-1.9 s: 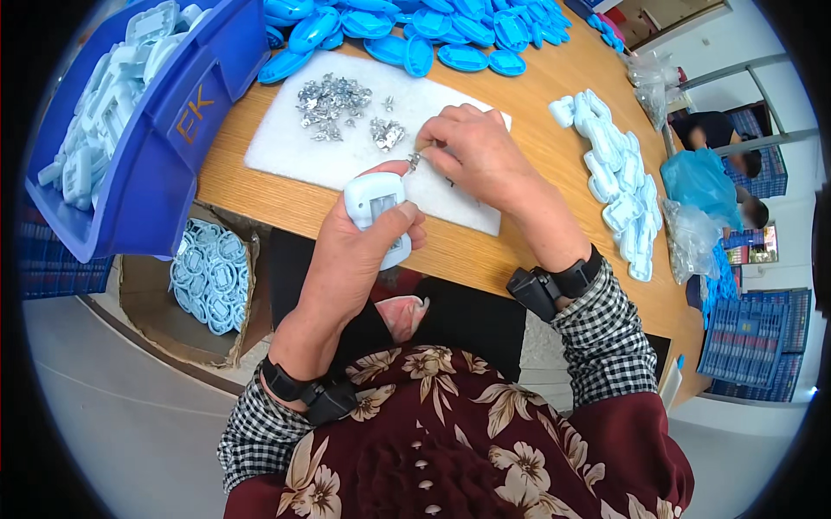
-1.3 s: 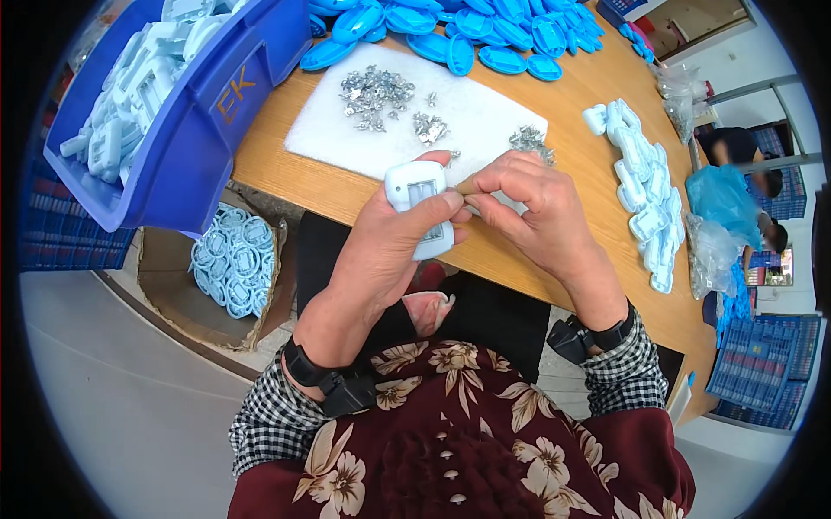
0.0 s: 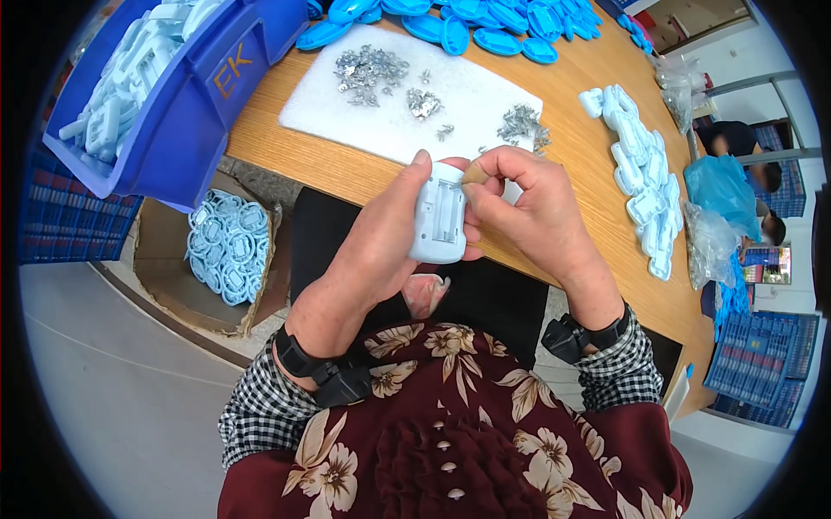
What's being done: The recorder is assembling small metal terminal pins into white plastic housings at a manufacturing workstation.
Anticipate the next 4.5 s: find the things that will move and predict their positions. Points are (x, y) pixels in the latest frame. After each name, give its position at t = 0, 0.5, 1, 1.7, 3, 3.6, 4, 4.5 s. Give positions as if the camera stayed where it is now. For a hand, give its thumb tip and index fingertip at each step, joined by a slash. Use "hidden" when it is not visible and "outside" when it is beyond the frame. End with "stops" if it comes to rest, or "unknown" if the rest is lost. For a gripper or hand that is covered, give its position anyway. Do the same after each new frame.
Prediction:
pale blue-white plastic housing: (440, 214) (447, 215) (457, 237) (453, 256) (404, 194) (428, 200) (445, 198) (461, 203)
small metal terminal pin: hidden hidden hidden hidden (519, 166) (493, 200) (500, 201) (508, 202)
left hand: (418, 156)/(465, 173) (424, 159)/(466, 174) (458, 210)/(462, 174) (452, 230)/(465, 193) (430, 169)/(415, 135) (463, 198)/(443, 149) (479, 198)/(457, 152) (493, 189)/(489, 163)
right hand: (470, 192)/(478, 186) (487, 208)/(481, 181) (486, 202)/(473, 199) (484, 244)/(479, 219) (523, 185)/(528, 180) (498, 217)/(505, 216) (506, 214)/(505, 210) (516, 204)/(507, 202)

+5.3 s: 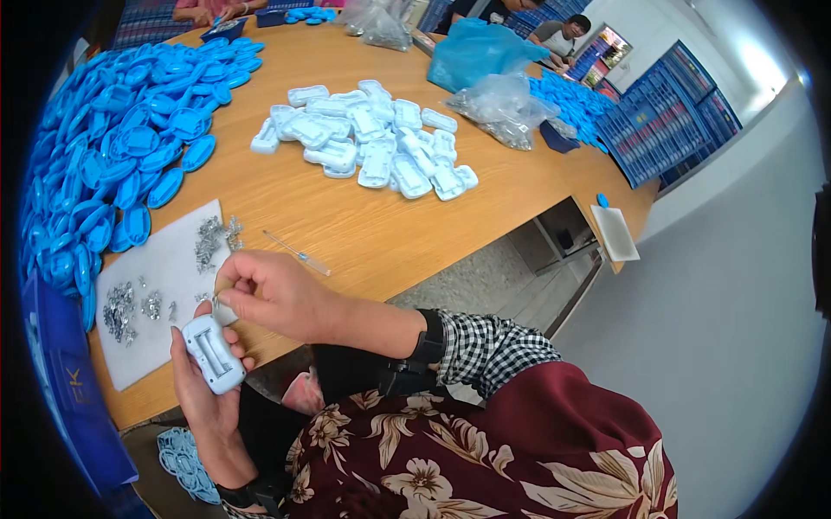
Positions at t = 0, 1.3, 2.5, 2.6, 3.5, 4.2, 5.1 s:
pale blue-white plastic housing: (213, 353) (215, 357) (216, 356) (217, 357) (228, 351) (229, 348) (245, 355)
small metal terminal pin: (214, 298) (250, 314) (252, 304) (260, 270) (266, 267) (209, 328) hidden
left hand: (175, 328)/(209, 303) (180, 333)/(209, 307) (180, 332)/(211, 307) (180, 333)/(211, 308) (186, 330)/(225, 307) (192, 327)/(231, 319) (217, 347)/(226, 317)
right hand: (230, 294)/(231, 292) (258, 317)/(262, 314) (261, 301)/(259, 298) (271, 266)/(269, 268) (277, 260)/(276, 259) (219, 328)/(215, 322) (217, 317)/(221, 317)

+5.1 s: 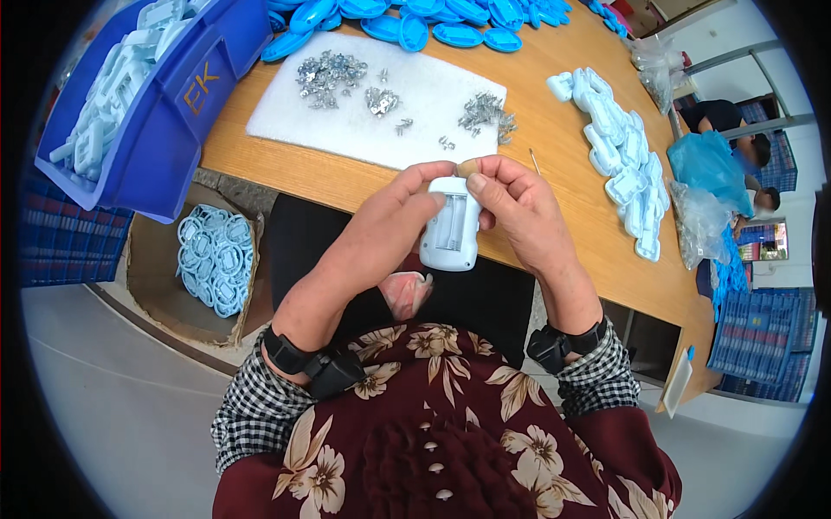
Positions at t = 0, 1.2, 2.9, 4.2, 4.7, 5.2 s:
pale blue-white plastic housing: (451, 223) (419, 227) (617, 109) (535, 139) (382, 144) (381, 154)
left hand: (433, 194)/(451, 178) (422, 184)/(470, 201) (618, 113)/(600, 91) (543, 111)/(536, 100) (369, 126)/(373, 109) (374, 140)/(380, 116)
right hand: (475, 174)/(460, 176) (459, 198)/(450, 198) (646, 190)/(661, 179) (571, 221)/(569, 210) (570, 218)/(566, 213) (569, 224)/(566, 218)

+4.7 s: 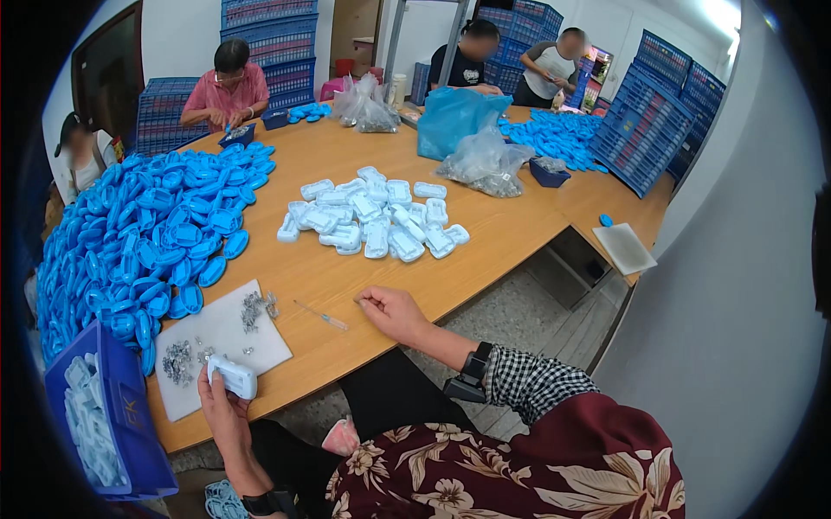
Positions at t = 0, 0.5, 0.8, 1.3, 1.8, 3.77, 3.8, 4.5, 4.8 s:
pale blue-white plastic housing: (231, 376) (236, 381) (234, 375) (236, 381) (239, 388) (219, 387) (212, 391) (97, 432) hidden
left hand: (214, 374)/(212, 361) (223, 379)/(219, 361) (221, 374)/(216, 359) (224, 384)/(217, 365) (227, 388)/(218, 370) (218, 397)/(199, 378) (213, 400)/(194, 381) (103, 449)/(89, 441) unknown
right hand: (363, 303)/(362, 301) (364, 308)/(363, 305) (361, 305)/(360, 303) (364, 310)/(363, 308) (366, 314)/(363, 311) (381, 298)/(379, 299) stops

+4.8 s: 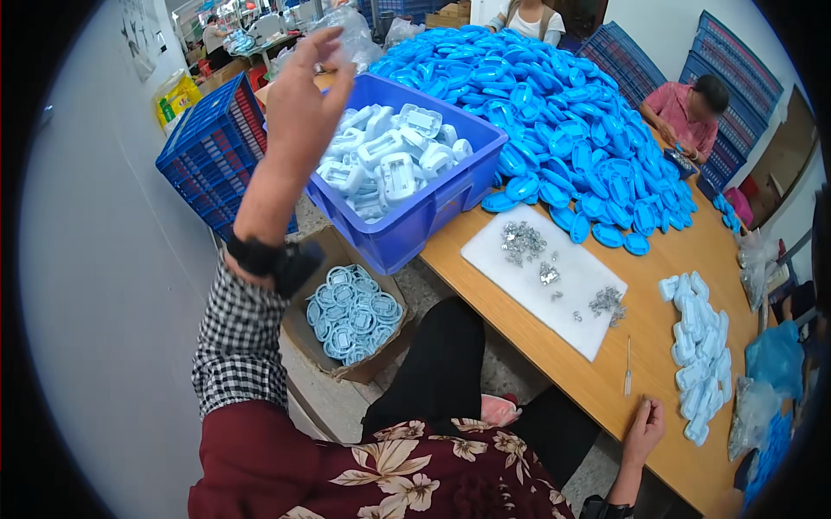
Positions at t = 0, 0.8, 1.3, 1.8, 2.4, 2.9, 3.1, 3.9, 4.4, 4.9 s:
pale blue-white plastic housing: (692, 374) (692, 374) (745, 426) hidden (635, 379) (591, 373) (582, 360) (543, 303) (538, 305) (545, 310)
left hand: (366, 80)/(356, 45) (561, 377)/(570, 371) (547, 354)/(550, 352) (539, 344)/(539, 341) (605, 380)/(617, 331) (579, 380)/(600, 340) (580, 359)/(581, 338) (556, 303)/(561, 281) (535, 273)/(558, 289) (563, 315)/(568, 300)
right hand: (647, 404)/(643, 403) (678, 390)/(695, 376) (685, 357)/(690, 346) unknown

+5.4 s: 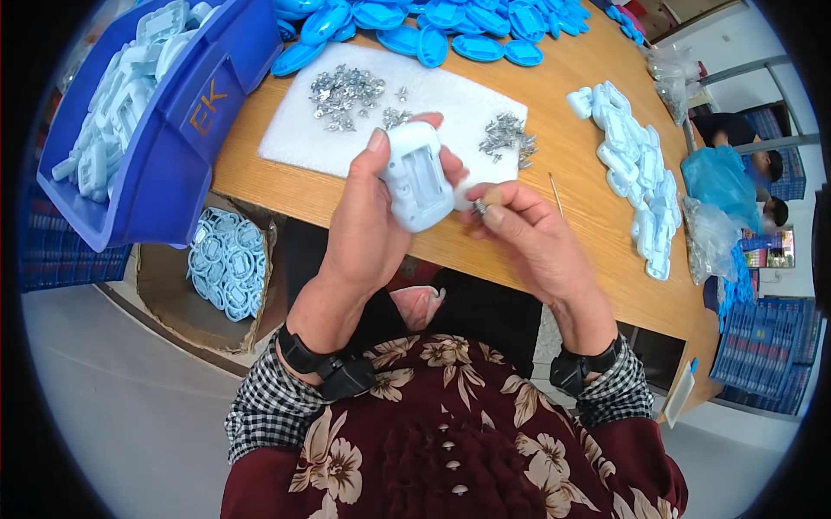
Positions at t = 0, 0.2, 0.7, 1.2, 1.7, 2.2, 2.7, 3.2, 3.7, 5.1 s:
pale blue-white plastic housing: (417, 176) (445, 179) (472, 233) (473, 223) (472, 226) (471, 227) (471, 228) (474, 232) (477, 233) (441, 238)
small metal terminal pin: (479, 206) (488, 201) (506, 214) (491, 200) hidden hidden hidden hidden hidden hidden
left hand: (373, 134)/(439, 124) (393, 142)/(453, 124) (458, 212)/(486, 214) (460, 210)/(488, 197) (461, 214)/(482, 199) (464, 210)/(485, 202) (466, 218)/(492, 201) (468, 221)/(495, 198) (472, 224)/(494, 205) (451, 212)/(484, 210)
right hand: (491, 205)/(476, 203) (500, 204)/(481, 203) (522, 218)/(509, 212) (502, 212)/(511, 202) (509, 239)/(505, 206) (508, 236)/(502, 206) (500, 215)/(504, 207) (497, 218)/(511, 213) (503, 216)/(513, 210) (483, 224)/(473, 204)

